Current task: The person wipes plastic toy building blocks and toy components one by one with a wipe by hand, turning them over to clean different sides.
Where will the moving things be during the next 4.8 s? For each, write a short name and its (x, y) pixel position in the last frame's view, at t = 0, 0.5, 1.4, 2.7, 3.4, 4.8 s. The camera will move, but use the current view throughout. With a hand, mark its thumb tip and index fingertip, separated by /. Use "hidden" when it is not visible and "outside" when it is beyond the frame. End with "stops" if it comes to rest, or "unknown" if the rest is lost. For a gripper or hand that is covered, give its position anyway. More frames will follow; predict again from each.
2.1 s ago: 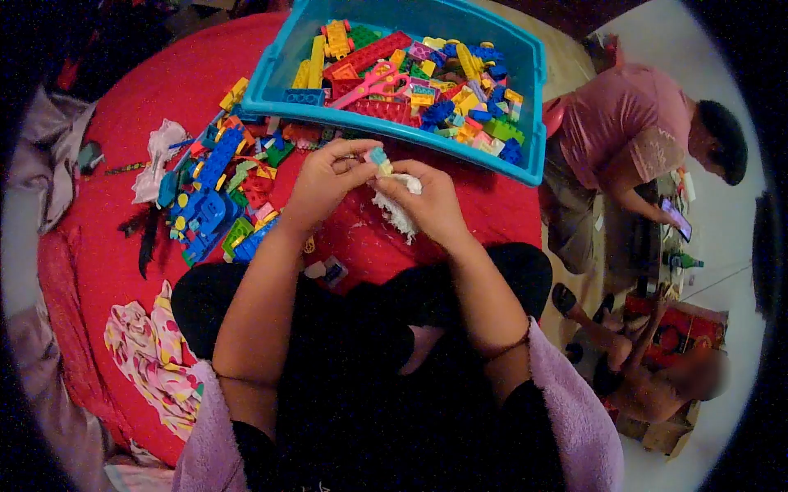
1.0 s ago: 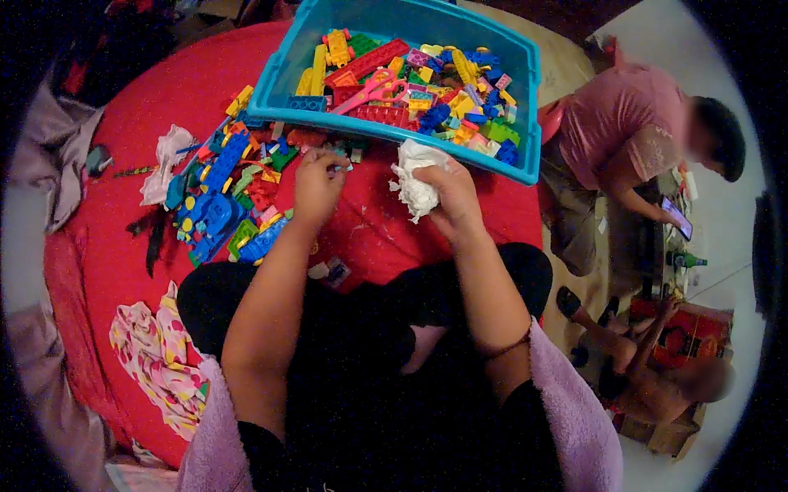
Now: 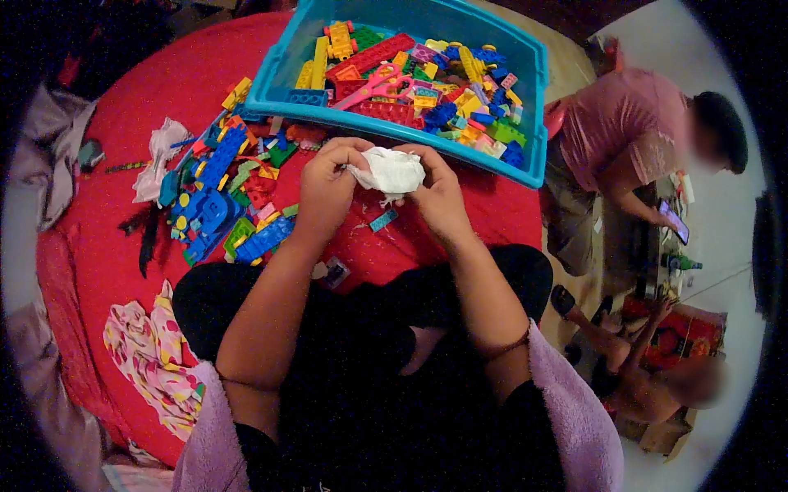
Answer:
crumpled white wipe: (389, 172) (402, 172) (378, 175) (426, 158) (415, 164) (401, 174)
teal building block: (383, 220) (383, 220) (383, 220) (389, 218) (386, 163) (380, 165)
left hand: (353, 169)/(365, 166) (392, 185)/(404, 159) (360, 151)/(370, 149) (388, 221)/(391, 193) (385, 158)/(392, 147) (378, 161)/(378, 145)
right hand: (395, 186)/(395, 157) (408, 182)/(405, 152) (385, 192)/(390, 169) (418, 161)/(431, 147) (418, 173)/(418, 150) (409, 186)/(399, 164)

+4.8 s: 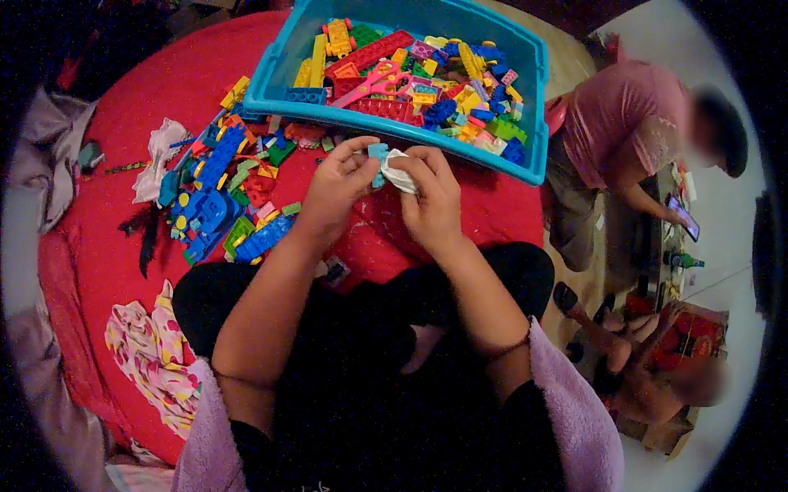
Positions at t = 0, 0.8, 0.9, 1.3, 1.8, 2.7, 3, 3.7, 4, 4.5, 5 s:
crumpled white wipe: (399, 172) (393, 179) (404, 176) (400, 205) (453, 163) (415, 171) (398, 184) (408, 183) stops
teal building block: (377, 164) (372, 160) (377, 158) (386, 168) (511, 88) stops
small light green block: hidden hidden hidden hidden hidden (364, 167) (376, 160) (382, 160) (380, 162) stops
dark green block: hidden hidden hidden hidden hidden (348, 169) (363, 188) (353, 169) stops
left hand: (375, 159)/(376, 143) (371, 154)/(371, 140) (373, 154)/(372, 138) (383, 167)/(388, 151) (308, 227)/(302, 189) (363, 178)/(368, 162) (372, 168)/(378, 159) (384, 169)/(387, 155) (381, 169)/(386, 153) (378, 167)/(379, 150) (374, 164)/(375, 148)
right hand: (407, 184)/(397, 162) (402, 188)/(391, 167) (400, 185)/(396, 165) (377, 196)/(377, 189) (465, 135)/(446, 132) (399, 168)/(402, 158) (387, 186)/(386, 164) (395, 180)/(393, 163) (396, 180)/(392, 162) (398, 185)/(390, 167) (402, 184)/(392, 165)

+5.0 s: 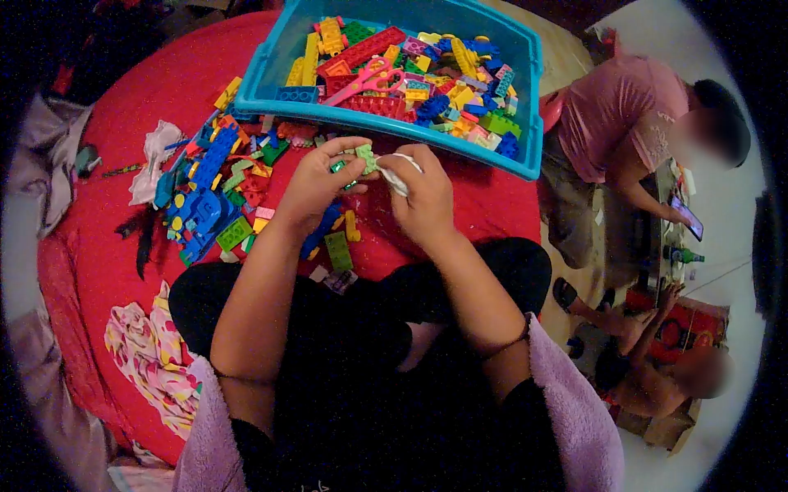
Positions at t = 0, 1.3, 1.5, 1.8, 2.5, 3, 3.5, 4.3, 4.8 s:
crumpled white wipe: (396, 177) (394, 178) (390, 185) (397, 187) (409, 180) (419, 171) (432, 160) (414, 172) (407, 176)
small light green block: (366, 157) (360, 151) (365, 151) (379, 160) (367, 176) (367, 189) hidden hidden hidden
dark green block: (339, 167) (341, 175) (334, 167) (336, 165) (340, 161) (355, 151) (376, 152) (379, 159) (377, 167)
left hand: (366, 161)/(367, 145) (361, 153)/(361, 144) (366, 159)/(362, 146) (373, 162)/(377, 159) (349, 147)/(355, 135) (353, 141)/(359, 133) (374, 160)/(378, 143) (388, 181)/(387, 144) (380, 188)/(384, 149)
right hand: (395, 180)/(383, 161) (385, 179)/(377, 154) (376, 185)/(372, 161) (371, 181)/(376, 176) (393, 182)/(390, 171) (370, 196)/(374, 185) (411, 153)/(424, 141) (390, 168)/(396, 158) (406, 179)/(397, 162)

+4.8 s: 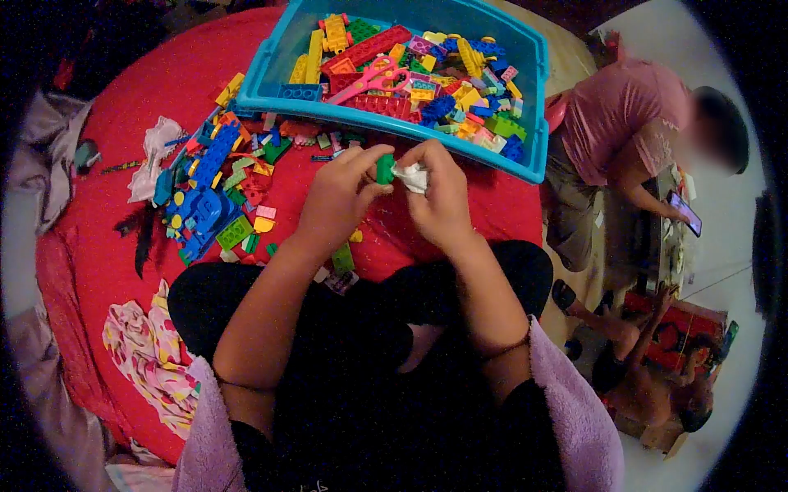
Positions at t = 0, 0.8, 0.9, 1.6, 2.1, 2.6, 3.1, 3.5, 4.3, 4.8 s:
crumpled white wipe: (412, 177) (410, 180) (417, 170) (439, 174) (421, 169) (416, 173) (415, 178) (426, 170) (406, 185) (408, 181)
dark green block: (384, 169) (381, 164) (379, 155) (454, 89) (454, 89) (454, 89) (454, 89) (454, 89) hidden hidden
yellow rounded toy piece: (356, 234) (356, 234) (356, 234) (356, 234) (383, 172) (373, 153) (366, 149) (374, 154) (380, 170) (374, 168)
left hand: (386, 189)/(390, 150) (383, 183)/(382, 146) (385, 181)/(382, 142) (354, 222)/(354, 212) (372, 164)/(370, 167) (385, 166)/(387, 146) (353, 142)/(360, 127) (362, 142)/(375, 127) (382, 162)/(387, 146) (371, 157)/(381, 147)
right hand: (411, 181)/(404, 164) (401, 181)/(401, 162) (405, 171)/(409, 157) (451, 135)/(424, 125) (406, 166)/(415, 145) (402, 171)/(403, 158) (400, 176)/(400, 163) (404, 170)/(411, 156) (409, 183)/(398, 164) (402, 179)/(399, 164)

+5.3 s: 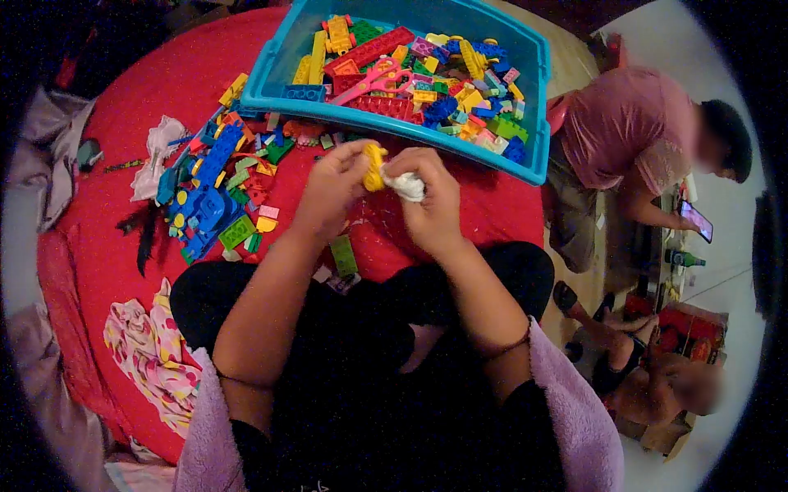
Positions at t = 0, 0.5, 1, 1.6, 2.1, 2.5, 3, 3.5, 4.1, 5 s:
crumpled white wipe: (406, 186) (403, 190) (410, 181) (468, 154) (474, 155) (448, 161) (418, 184) (409, 187) (425, 170) (417, 176)
yellow rounded toy piece: (373, 167) (371, 154) (378, 166) (441, 121) (428, 107) stops
blue toy car base with yellow wheels: hidden hidden hidden hidden (333, 215) (378, 184) (386, 185) (385, 182) (390, 180) (387, 171)
left hand: (370, 157)/(379, 149) (366, 151)/(365, 136) (378, 163)/(385, 155) (361, 195)/(352, 173) (334, 212)/(335, 191) (384, 196)/(380, 146) (394, 202)/(387, 145) (393, 185)/(388, 135) (392, 183)/(396, 142) (386, 178)/(389, 139)
right hand: (404, 181)/(402, 168) (385, 187)/(392, 171) (389, 176)/(397, 156) (459, 133)/(482, 114) (466, 141)/(491, 128) (424, 156)/(441, 143) (407, 178)/(403, 163) (396, 182)/(403, 165) (422, 170)/(425, 154) (412, 178)/(412, 161)

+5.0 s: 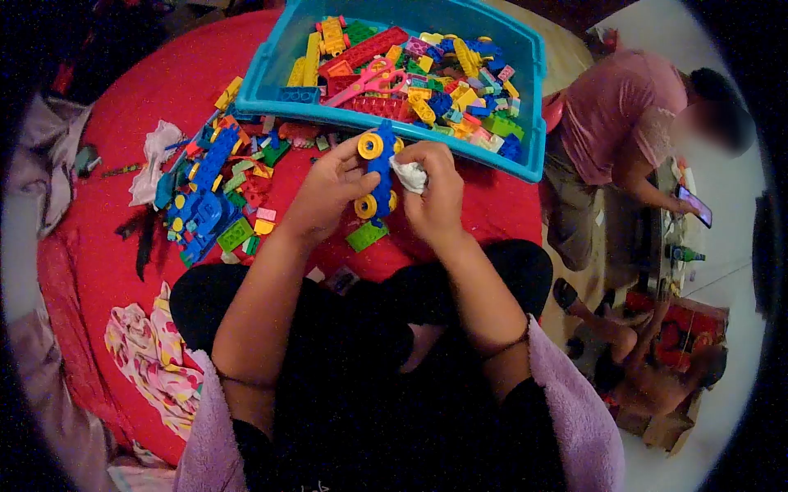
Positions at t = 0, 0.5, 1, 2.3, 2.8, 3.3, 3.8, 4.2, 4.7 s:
crumpled white wipe: (411, 176) (401, 185) (393, 197) (424, 175) (403, 189) (438, 161) (424, 178) (418, 180) (439, 171)
blue toy car base with yellow wheels: (380, 172) (376, 170) (373, 160) (390, 174) (351, 141) (362, 146) (386, 168) (382, 170) (396, 188)
left hand: (381, 179)/(383, 140) (376, 171)/(377, 133) (369, 162)/(372, 126) (394, 186)/(387, 133) (351, 143)/(337, 104) (353, 145)/(353, 109) (379, 164)/(386, 131) (379, 168)/(386, 134) (402, 196)/(402, 151)
right hand: (406, 178)/(406, 161) (397, 185)/(395, 171) (393, 195)/(388, 186) (408, 176)/(414, 159) (393, 194)/(391, 177) (415, 156)/(433, 147) (414, 177)/(412, 160) (413, 181)/(410, 164) (422, 170)/(435, 151)

